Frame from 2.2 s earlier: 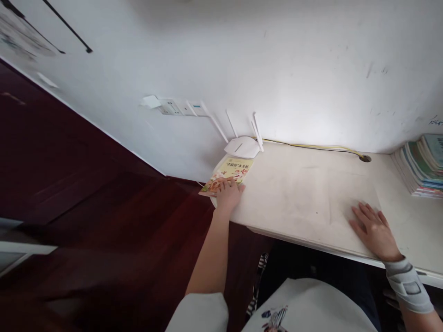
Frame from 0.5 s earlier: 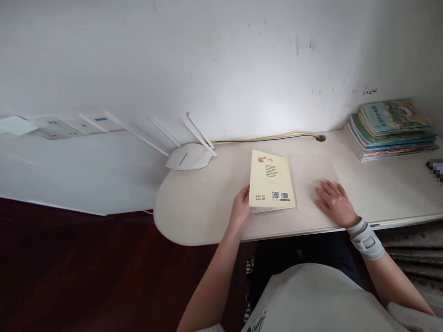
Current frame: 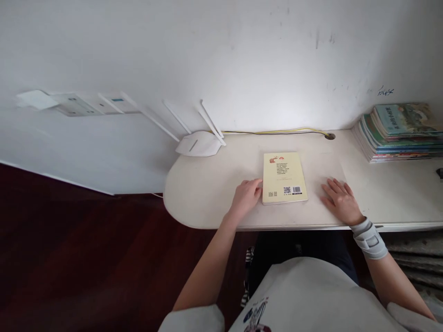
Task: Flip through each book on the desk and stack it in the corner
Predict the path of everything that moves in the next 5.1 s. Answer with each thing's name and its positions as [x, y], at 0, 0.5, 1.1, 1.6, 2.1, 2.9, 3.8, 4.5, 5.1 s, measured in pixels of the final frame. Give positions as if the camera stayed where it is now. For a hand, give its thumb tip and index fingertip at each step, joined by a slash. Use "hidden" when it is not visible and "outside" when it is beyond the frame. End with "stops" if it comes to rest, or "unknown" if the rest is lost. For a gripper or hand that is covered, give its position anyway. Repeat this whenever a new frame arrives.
yellow illustrated paperback book: [284, 177] [285, 178] [281, 179] [288, 175] [290, 179] [291, 183] [289, 183] [291, 184] [296, 181]
clear plastic book cover: [310, 178] [310, 178] [310, 178] [310, 178] [310, 178] [316, 181] [316, 181] [324, 178] [324, 178]
left hand: [259, 189]/[264, 183] [263, 195]/[263, 195] [296, 187]/[301, 168] [323, 192]/[326, 185] [327, 197]/[330, 187] [330, 207]/[329, 197] [313, 160]/[311, 158] [304, 208]/[305, 193] [283, 191]/[279, 177]
right hand: [324, 197]/[323, 186] [318, 198]/[316, 186] [317, 201]/[320, 184] [327, 204]/[334, 184] [326, 204]/[335, 184] [330, 198]/[334, 183] [329, 198]/[329, 185] stops

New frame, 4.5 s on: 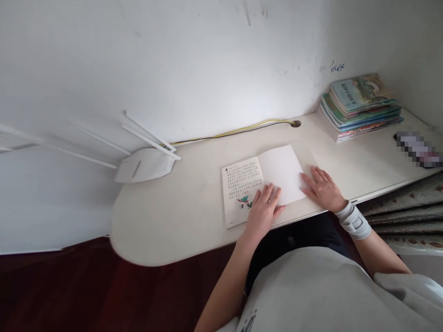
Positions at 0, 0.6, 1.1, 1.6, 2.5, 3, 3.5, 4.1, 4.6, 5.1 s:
yellow illustrated paperback book: [263, 184] [267, 181] [274, 178] [278, 177] [279, 175] [284, 174] [287, 171] [288, 172] [287, 172] [281, 171]
left hand: [282, 206]/[279, 190] [255, 195]/[248, 180] [245, 198]/[235, 185] [238, 198]/[236, 187] [244, 184]/[242, 174] [245, 193]/[248, 184] [253, 193]/[254, 184] [253, 193]/[255, 184] [247, 183]/[250, 181] [257, 172]/[257, 179]
right hand: [304, 190]/[302, 174] [303, 191]/[301, 177] [282, 210]/[282, 185] [276, 208]/[274, 186] [273, 208]/[271, 184] [278, 204]/[278, 180] [280, 204]/[281, 178] [293, 197]/[290, 178] [290, 200]/[288, 178] [276, 205]/[282, 177]

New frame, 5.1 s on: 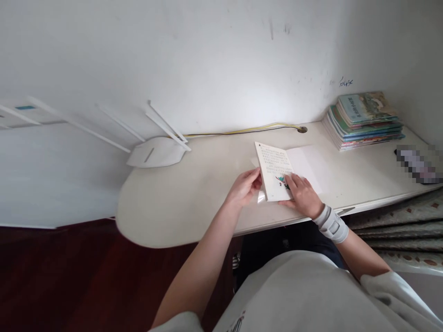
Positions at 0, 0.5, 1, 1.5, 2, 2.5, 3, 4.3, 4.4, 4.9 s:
yellow illustrated paperback book: [285, 172] [307, 164] [305, 172] [304, 171] [302, 171] [291, 163] [295, 171] [293, 175] stops
clear plastic book cover: [294, 174] [275, 176] [291, 175] [288, 176] stops
left hand: [263, 169]/[262, 176] [243, 177]/[245, 183] [273, 180]/[280, 174] [284, 179]/[286, 170] [297, 204]/[289, 176] [298, 204]/[289, 177] [260, 190]/[254, 176] [266, 193]/[260, 181] stops
right hand: [277, 203]/[285, 177] [313, 180]/[311, 192] [332, 171]/[332, 176] [325, 176]/[323, 168] [320, 181]/[319, 173] [297, 181]/[308, 153] [282, 191]/[273, 180] [269, 175]/[270, 159] [269, 175]/[273, 162] [266, 175]/[268, 164]

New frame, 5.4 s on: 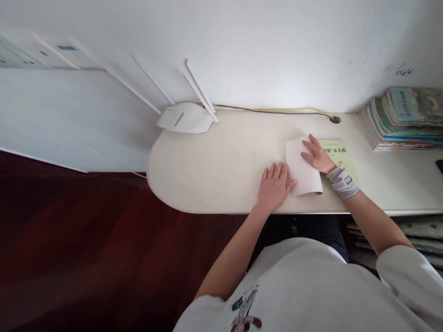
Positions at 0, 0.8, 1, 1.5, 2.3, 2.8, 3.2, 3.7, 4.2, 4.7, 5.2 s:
clear plastic book cover: [304, 168] [295, 168] [294, 169] [294, 168] [303, 166] [303, 166] [303, 166] [303, 166] [303, 166] [300, 168] [298, 168]
left hand: [295, 182]/[286, 166] [271, 156]/[278, 153] [273, 154]/[279, 147] [260, 151]/[266, 151] [302, 189]/[309, 172] [309, 189]/[315, 177] [309, 190]/[315, 183] [306, 192]/[312, 186] [300, 198]/[304, 195] [262, 171]/[264, 171] [270, 182]/[271, 183]
right hand: [301, 153]/[302, 142] [298, 156]/[299, 147] [295, 157]/[296, 149] [295, 157]/[295, 148] outside outside [403, 159]/[401, 154] [307, 170]/[304, 153] [305, 183]/[297, 168] [302, 198]/[294, 184] [296, 199]/[288, 188]

